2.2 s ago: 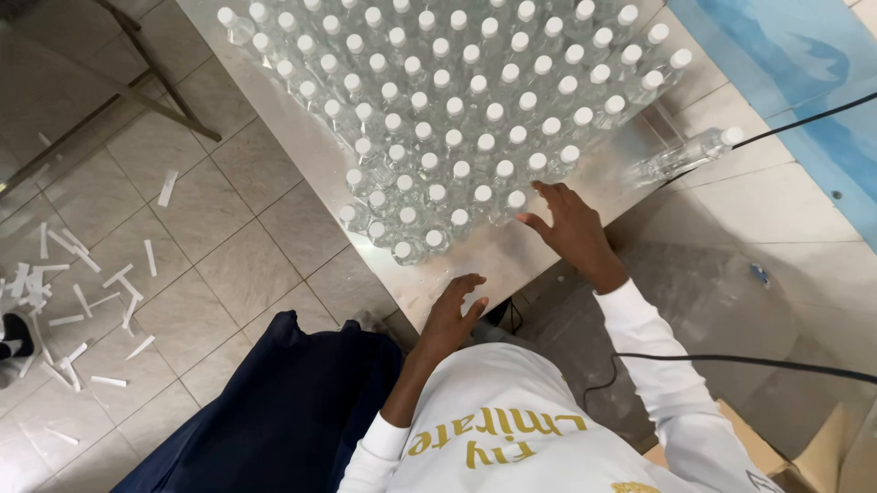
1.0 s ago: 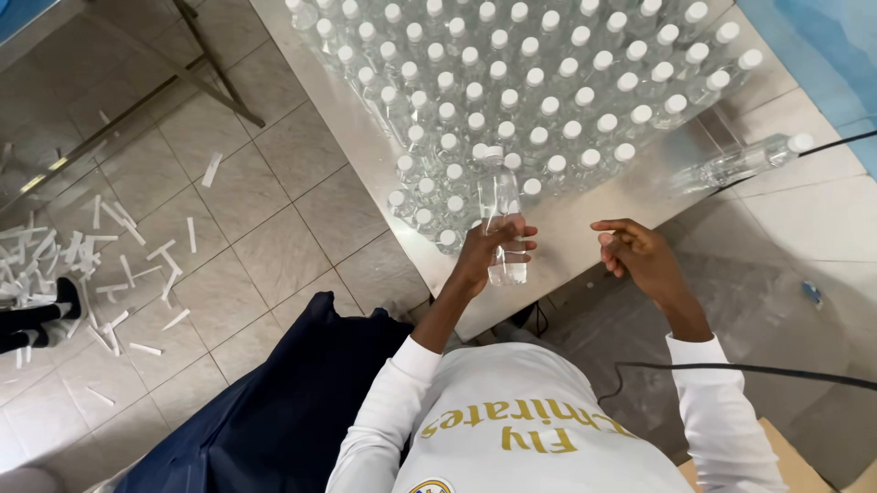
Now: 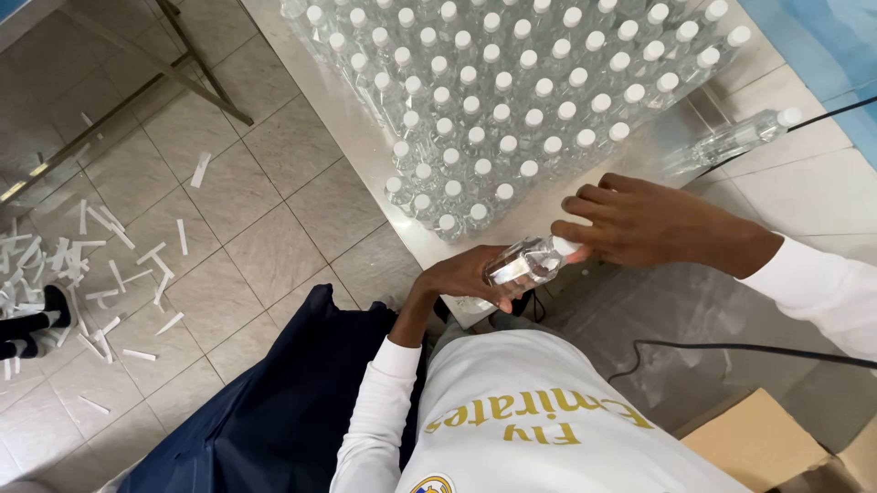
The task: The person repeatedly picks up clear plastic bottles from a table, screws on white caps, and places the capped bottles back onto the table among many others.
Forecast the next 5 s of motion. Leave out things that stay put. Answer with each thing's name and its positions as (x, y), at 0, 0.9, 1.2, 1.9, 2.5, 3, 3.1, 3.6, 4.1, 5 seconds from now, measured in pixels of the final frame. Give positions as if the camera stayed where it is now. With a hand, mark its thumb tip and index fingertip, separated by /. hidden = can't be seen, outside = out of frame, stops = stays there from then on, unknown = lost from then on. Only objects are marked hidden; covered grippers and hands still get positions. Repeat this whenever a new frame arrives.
clear bottle with white cap: (525, 266) (505, 249) (510, 284) (542, 268) (536, 338) (568, 266) (568, 268) (679, 192) (713, 156) (707, 163)
clear bottle with white cap: (598, 148) (598, 148) (598, 148) (598, 148) (598, 148) (598, 148) (598, 148) (598, 148) (598, 148) (589, 234)
left hand: (511, 315)/(535, 269) (510, 260)/(522, 261) (507, 313)/(520, 303) (540, 299)/(533, 271) (522, 348)/(546, 376) (581, 292)/(554, 266) (570, 268)/(562, 255) (670, 245)/(653, 185) (556, 277)/(541, 249) (586, 285)/(566, 201)
right hand: (578, 257)/(562, 226) (560, 214)/(549, 178) (574, 274)/(581, 242) (596, 233)/(610, 267) (610, 363)/(628, 323) (603, 239)/(608, 250) (619, 252)/(616, 271) (691, 175)/(697, 172) (724, 141)/(730, 137) (603, 225)/(603, 210)

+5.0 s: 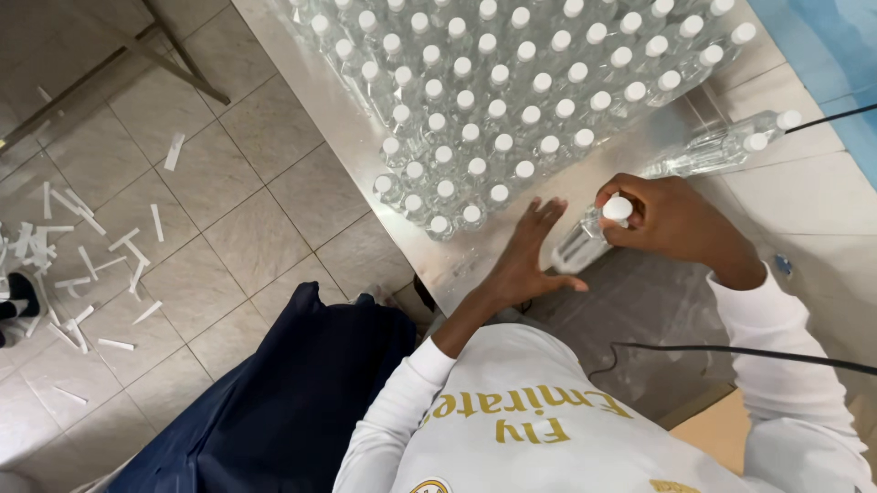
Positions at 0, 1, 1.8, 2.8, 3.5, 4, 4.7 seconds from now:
clear bottle with white cap: (586, 238) (502, 224) (522, 277) (540, 282) (523, 339) (515, 302) (590, 234)
left hand: (582, 290)/(564, 203) (515, 214)/(521, 207) (529, 310)/(532, 271) (540, 320)/(538, 258) (515, 360)/(552, 358) (521, 308)/(549, 308) (611, 252)/(599, 201)
right hand: (602, 230)/(602, 214) (594, 203)/(581, 202) (578, 263)/(573, 240) (585, 286)/(581, 251) (596, 365)/(602, 309) (561, 226)/(600, 249) (638, 211)/(632, 205)

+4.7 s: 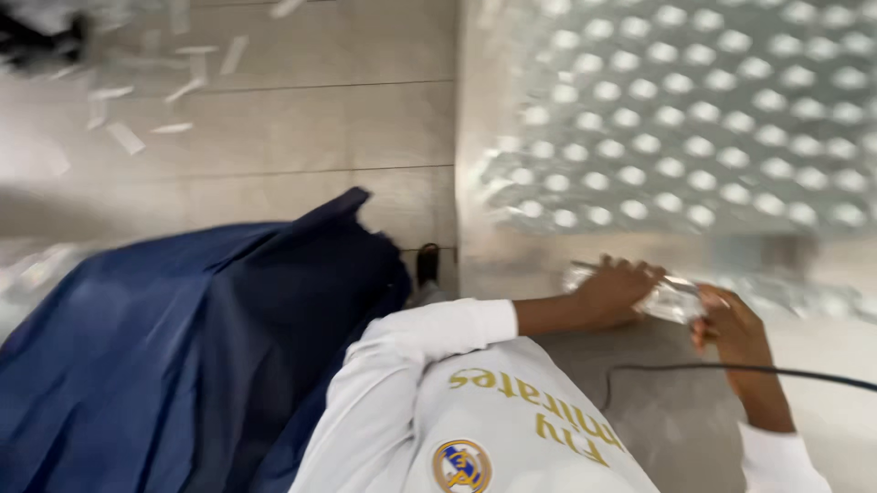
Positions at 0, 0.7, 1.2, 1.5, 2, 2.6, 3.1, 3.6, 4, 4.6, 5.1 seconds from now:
clear bottle with white cap: (644, 293) (737, 296) (749, 295) stops
clear bottle with white cap: (674, 218) (674, 218) (685, 218) (663, 247) (598, 264) (590, 249) (610, 287) (612, 291) (597, 287) (614, 306) (642, 322)
left hand: (644, 319)/(663, 270) (553, 292)/(554, 266) (559, 298)/(564, 275) (587, 296)/(595, 268) (604, 266)/(605, 259) (596, 256)/(596, 243) (582, 320)/(595, 283) (578, 319)/(600, 271) (572, 310)/(604, 268) (592, 328)/(609, 308) (612, 325)/(626, 353)
right hand: (705, 297)/(696, 289) (770, 303)/(782, 295) (684, 212)/(700, 203) (655, 249)/(679, 248) (694, 257)/(691, 239) (668, 263)/(661, 250) (643, 298)/(665, 292) (642, 311)/(649, 277) (645, 295)/(656, 332) (660, 311)/(666, 302) (701, 318)/(689, 341)

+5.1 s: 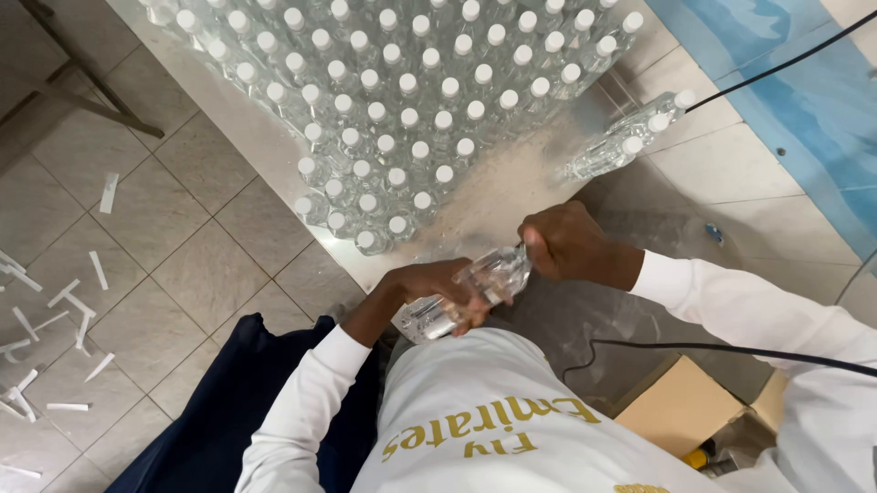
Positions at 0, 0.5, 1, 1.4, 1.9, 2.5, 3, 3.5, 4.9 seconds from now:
clear bottle with white cap: (469, 293) (517, 261) (579, 182) (574, 175) (563, 180) stops
clear bottle with white cap: (421, 211) (421, 211) (421, 211) (421, 211) (421, 211) (458, 267) (421, 235) (430, 236) (422, 256)
left hand: (466, 302)/(498, 312) (522, 263)/(525, 239) (506, 258)/(496, 216) (466, 277)/(455, 253) (432, 298)/(425, 278) (485, 299)/(453, 222) (425, 222)/(429, 222) (453, 260)/(439, 224) (439, 275)/(438, 247)
right hand: (531, 238)/(549, 255) (570, 230)/(564, 245) (593, 178)/(596, 162) (592, 166)/(599, 155) (425, 210)/(423, 185) (468, 255)/(458, 228) (500, 192)/(492, 185) (469, 201)/(461, 168) (458, 214)/(440, 178)

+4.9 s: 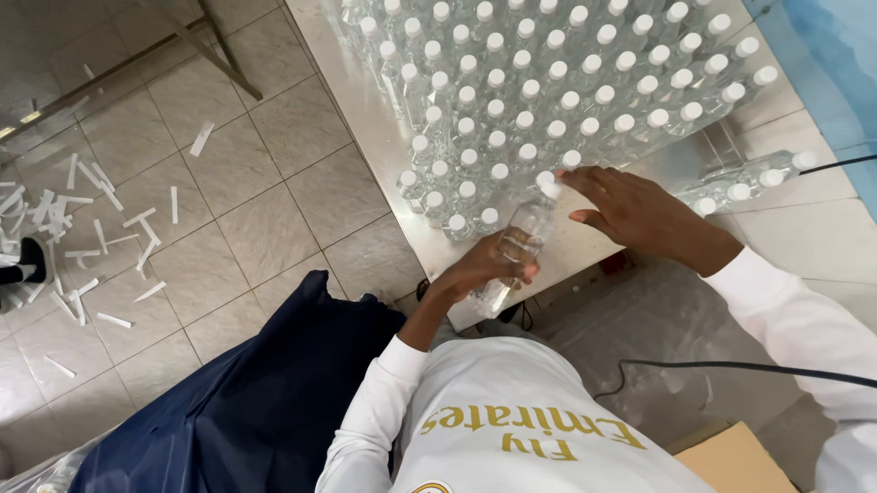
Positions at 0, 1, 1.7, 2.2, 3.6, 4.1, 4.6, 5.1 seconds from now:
clear bottle with white cap: (517, 248) (541, 331) (592, 292) (630, 232) (632, 228) (641, 226) stops
clear bottle with white cap: (562, 168) (562, 168) (562, 168) (562, 168) (562, 168) (531, 204) (556, 243) (534, 216)
left hand: (534, 268)/(531, 244) (514, 352)/(561, 369) (593, 288)/(605, 270) (579, 279)/(573, 236) (486, 285)/(477, 269) (530, 272)/(534, 247) (575, 263)/(570, 237) (548, 216)/(551, 215)
right hand: (569, 213)/(558, 177) (617, 352)/(625, 322) (643, 284)/(659, 309) (645, 233)/(652, 222) (634, 221)/(649, 202) (534, 202)/(548, 192) (594, 181)/(593, 163) (621, 212)/(616, 208)

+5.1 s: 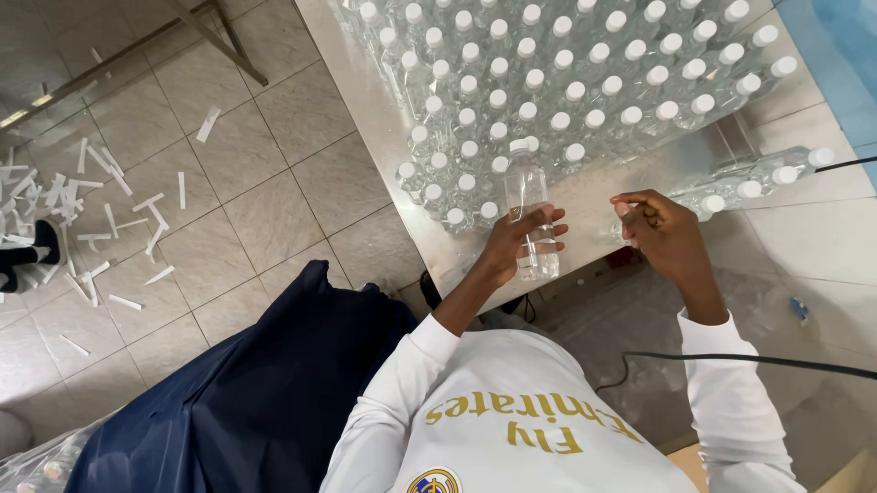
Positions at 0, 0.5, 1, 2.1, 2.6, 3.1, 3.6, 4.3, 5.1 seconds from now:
clear bottle with white cap: (530, 212) (535, 219) (546, 257) (517, 314) (549, 271) (605, 247) (613, 239) (606, 239) (598, 239)
clear bottle with white cap: (562, 166) (562, 166) (562, 166) (562, 166) (562, 166) (562, 166) (562, 166) (544, 237) (536, 239)
left hand: (547, 210)/(551, 209) (564, 250)/(547, 212) (545, 283)/(543, 245) (500, 330)/(528, 351) (549, 278)/(559, 258) (552, 288)/(548, 246) (539, 282)/(535, 251) (566, 270)/(533, 197) (557, 230)/(554, 239)
right hand: (623, 208)/(618, 203) (607, 197)/(606, 171) (593, 235)/(628, 266) (587, 328)/(599, 300) (594, 286)/(611, 316) (622, 244)/(633, 235) (627, 226)/(646, 206) (560, 233)/(572, 210) (598, 214)/(591, 209)

